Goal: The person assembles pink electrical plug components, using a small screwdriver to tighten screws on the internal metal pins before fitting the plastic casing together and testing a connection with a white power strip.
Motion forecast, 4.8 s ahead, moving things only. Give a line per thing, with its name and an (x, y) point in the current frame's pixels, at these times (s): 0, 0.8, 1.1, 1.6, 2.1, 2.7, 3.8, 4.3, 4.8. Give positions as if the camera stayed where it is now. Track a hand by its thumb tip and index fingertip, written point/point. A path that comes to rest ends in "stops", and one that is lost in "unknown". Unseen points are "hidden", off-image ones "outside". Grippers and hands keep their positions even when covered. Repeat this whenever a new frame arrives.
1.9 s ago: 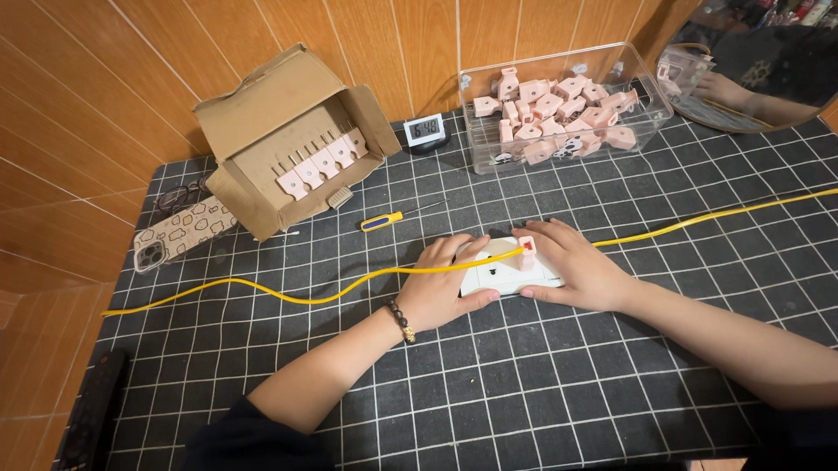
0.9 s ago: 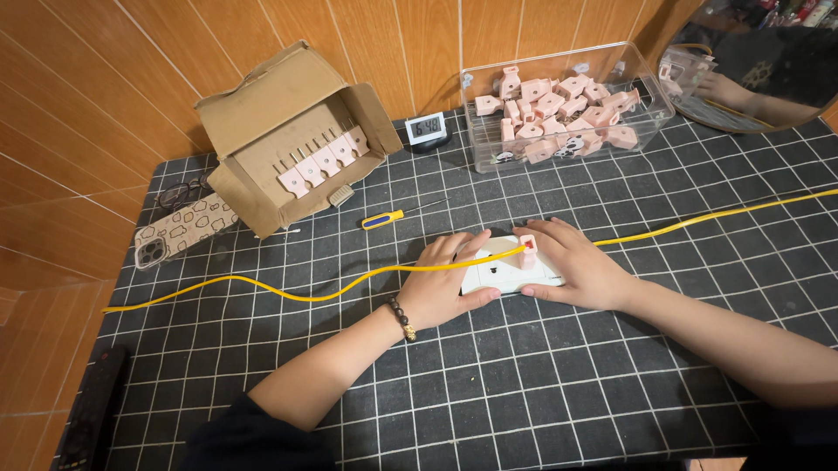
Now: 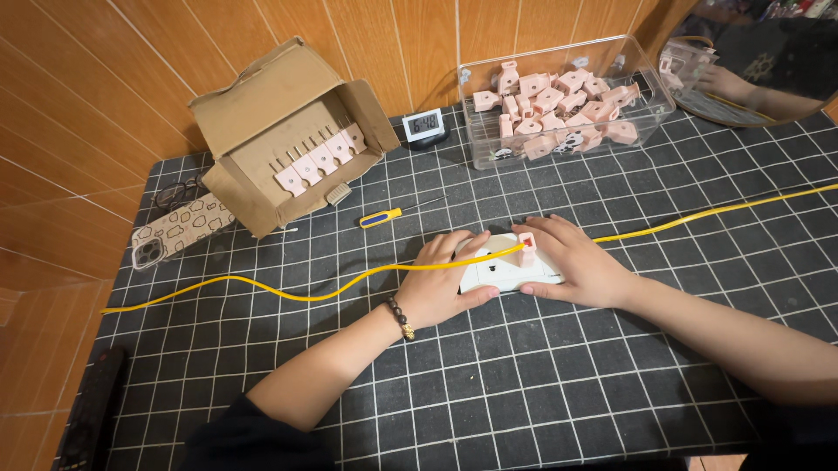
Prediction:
white power strip: (505, 262) (505, 263) (506, 262) (506, 263) (505, 263) (506, 264) (505, 263) (505, 265) (534, 260)
pink plug with yellow cable: (526, 247) (526, 247) (526, 247) (526, 247) (526, 247) (526, 247) (526, 247) (525, 265) (499, 256)
left hand: (493, 292)/(487, 232) (493, 292)/(488, 231) (493, 292)/(487, 231) (493, 291)/(488, 232) (493, 292)/(487, 231) (493, 292)/(488, 233) (492, 291)/(488, 232) (502, 319)/(523, 287) (498, 327)/(513, 269)
right hand: (519, 292)/(516, 230) (520, 292)/(516, 230) (520, 292)/(516, 231) (520, 291)/(516, 230) (519, 292)/(516, 230) (519, 293)/(516, 231) (520, 294)/(515, 229) (516, 304)/(517, 229) (536, 295)/(539, 222)

